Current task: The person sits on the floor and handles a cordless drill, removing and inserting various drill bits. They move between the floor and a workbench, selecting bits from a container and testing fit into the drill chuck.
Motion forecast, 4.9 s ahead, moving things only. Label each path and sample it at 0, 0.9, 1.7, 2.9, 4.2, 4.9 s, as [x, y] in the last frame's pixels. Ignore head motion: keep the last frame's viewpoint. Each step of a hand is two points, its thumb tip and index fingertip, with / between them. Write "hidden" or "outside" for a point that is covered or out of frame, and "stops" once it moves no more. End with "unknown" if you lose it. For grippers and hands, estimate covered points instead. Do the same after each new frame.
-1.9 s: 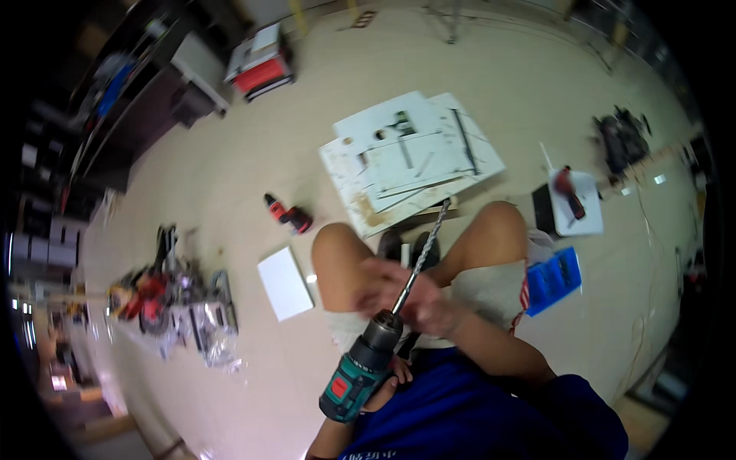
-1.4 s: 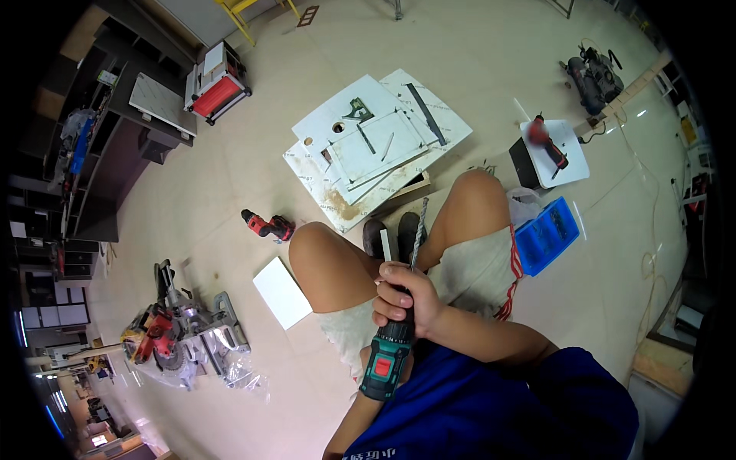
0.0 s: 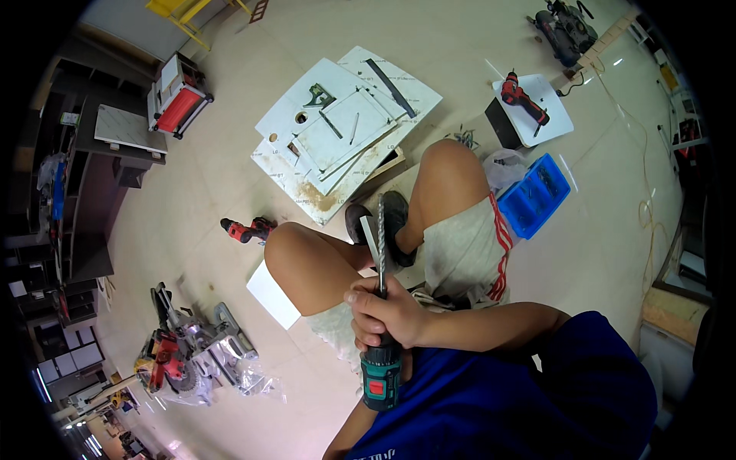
teal cordless drill with long bit: [382, 368] [376, 389] [378, 389] [376, 382] [377, 378] [379, 377]
left hand: [404, 348]/[386, 327] [393, 318]/[388, 318] [405, 355]/[405, 357] [402, 351]/[398, 348] stops
right hand: [348, 295]/[366, 310] [404, 238]/[407, 309] [404, 250]/[340, 284] [425, 211]/[364, 192] [415, 207]/[382, 192] [408, 206]/[378, 193]

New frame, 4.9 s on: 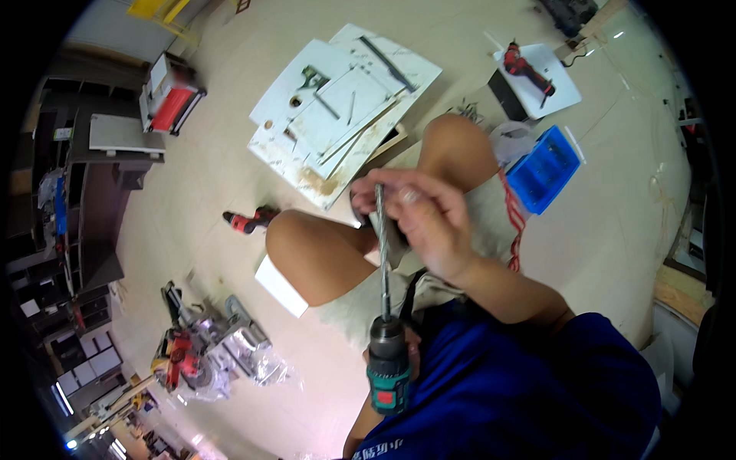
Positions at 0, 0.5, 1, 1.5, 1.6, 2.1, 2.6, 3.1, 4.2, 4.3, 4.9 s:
teal cordless drill with long bit: [389, 370] [375, 353] hidden hidden hidden hidden [381, 298] [407, 308] [315, 367] [310, 361] [283, 256]
small narrow white board: [391, 235] [391, 235] [391, 235] [391, 235] [391, 235] [391, 235] [391, 235] [391, 235] [383, 181] [379, 180] [377, 174]
left hand: [414, 342]/[410, 340] [415, 324]/[408, 324] [433, 232]/[428, 232] [434, 222]/[429, 223] [433, 221]/[429, 222] [428, 222]/[425, 224] [393, 247]/[394, 249] [372, 284]/[376, 286] [341, 344]/[339, 339] [337, 341]/[333, 335] [304, 242]/[305, 237]
right hand: [406, 191]/[372, 178] [381, 214]/[357, 184] [375, 182]/[350, 169] [379, 180]/[354, 164] [377, 181]/[354, 165] [374, 188]/[352, 171] [395, 188]/[368, 173] [401, 173]/[383, 165] [374, 173]/[387, 169] [370, 174]/[384, 169] [372, 174]/[384, 186]

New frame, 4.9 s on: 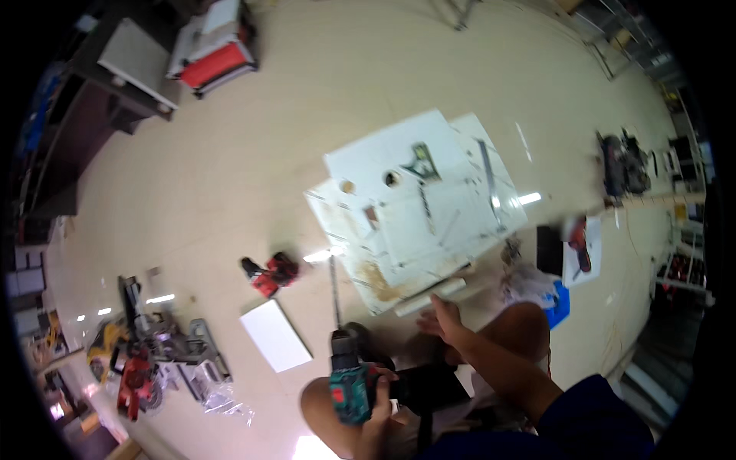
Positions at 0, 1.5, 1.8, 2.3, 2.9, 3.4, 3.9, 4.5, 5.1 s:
teal cordless drill with long bit: [351, 383] hidden hidden hidden [41, 132] [41, 131] hidden hidden hidden
right hand: [429, 299]/[428, 307] [313, 100]/[316, 105] [170, 10]/[173, 13] [91, 90]/[97, 90] [90, 72]/[87, 74] [93, 69]/[93, 70] unknown

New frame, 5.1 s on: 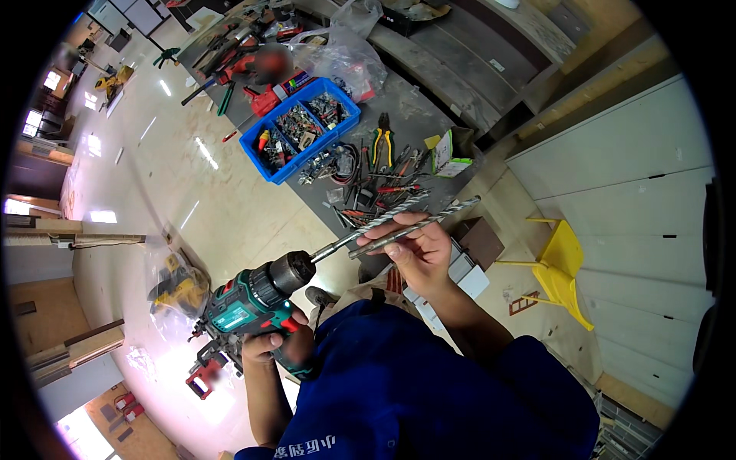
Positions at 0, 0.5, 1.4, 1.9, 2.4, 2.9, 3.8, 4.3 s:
teal cordless drill with long bit: [251, 305] [259, 304] [252, 319] [231, 322] [219, 284] [230, 246] [238, 247] [252, 242]
silver twist drill bit: [414, 227] [411, 233] [378, 250] [386, 262] hidden hidden hidden hidden
left hand: [275, 339]/[292, 311] [285, 339]/[302, 314] [275, 353]/[298, 326] [248, 342]/[261, 322] [236, 298]/[250, 285] [240, 262]/[250, 259] [251, 265]/[261, 260] [267, 262]/[279, 256]
right hand: [393, 246]/[394, 214] [389, 254]/[394, 218] [368, 263]/[358, 242] [379, 259]/[376, 263] [384, 242]/[382, 244] [385, 247]/[389, 243] [375, 230]/[378, 225] [406, 224]/[403, 219]

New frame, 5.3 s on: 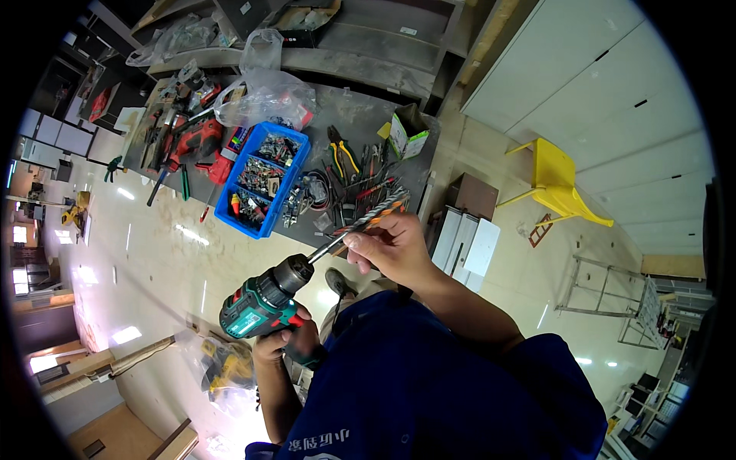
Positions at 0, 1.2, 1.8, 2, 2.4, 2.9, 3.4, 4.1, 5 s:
teal cordless drill with long bit: [262, 306] [252, 326] [248, 332] [247, 330] [245, 330] [246, 330] stops
orange and black drill bit: [374, 222] [399, 263] [399, 295] [391, 303] [395, 307] [407, 313] [405, 321] [409, 328] [399, 293]
left hand: [288, 335]/[299, 311] [280, 361]/[300, 332] [275, 365]/[299, 337] [274, 366]/[297, 336] [272, 366]/[296, 336] [272, 367]/[296, 338] [276, 370]/[295, 343] [277, 374]/[296, 346] [278, 369]/[301, 338]
right hand: [349, 239]/[348, 246] [381, 283]/[374, 258] [378, 311]/[381, 295] [377, 315]/[377, 305] [373, 336]/[377, 304] [386, 352]/[401, 311] [398, 368]/[404, 318] [417, 378]/[404, 327] [368, 300]/[394, 293]

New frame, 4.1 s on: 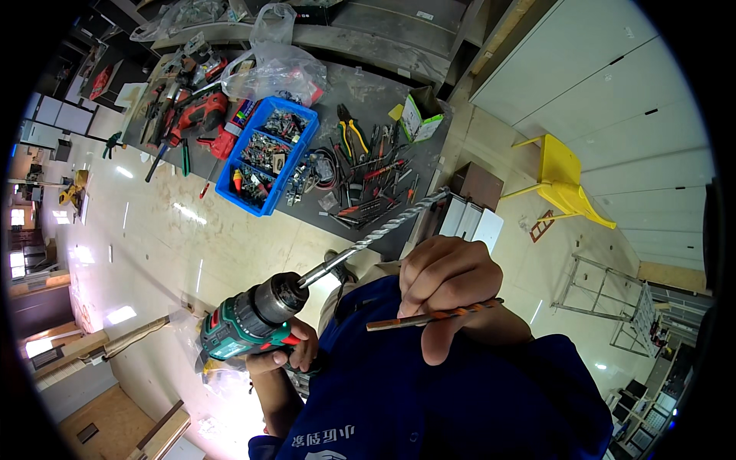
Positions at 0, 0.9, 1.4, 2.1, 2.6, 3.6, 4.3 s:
teal cordless drill with long bit: [251, 321] [253, 316] [253, 309] [245, 295] [243, 292] [234, 277] [254, 286]
orange and black drill bit: [435, 315] [423, 277] [365, 245] [354, 203] [346, 191] [319, 171] [383, 246]
left hand: [280, 361]/[302, 332] [282, 356]/[308, 322] [282, 348]/[305, 315] [275, 333]/[294, 303] [272, 327]/[289, 298] [260, 310]/[278, 282] [280, 304]/[286, 286]
right hand: [442, 370]/[427, 314] [389, 283]/[416, 277] [361, 265]/[376, 239] [332, 238]/[360, 206] [320, 212]/[354, 194] [296, 190]/[324, 183] [372, 248]/[380, 242]

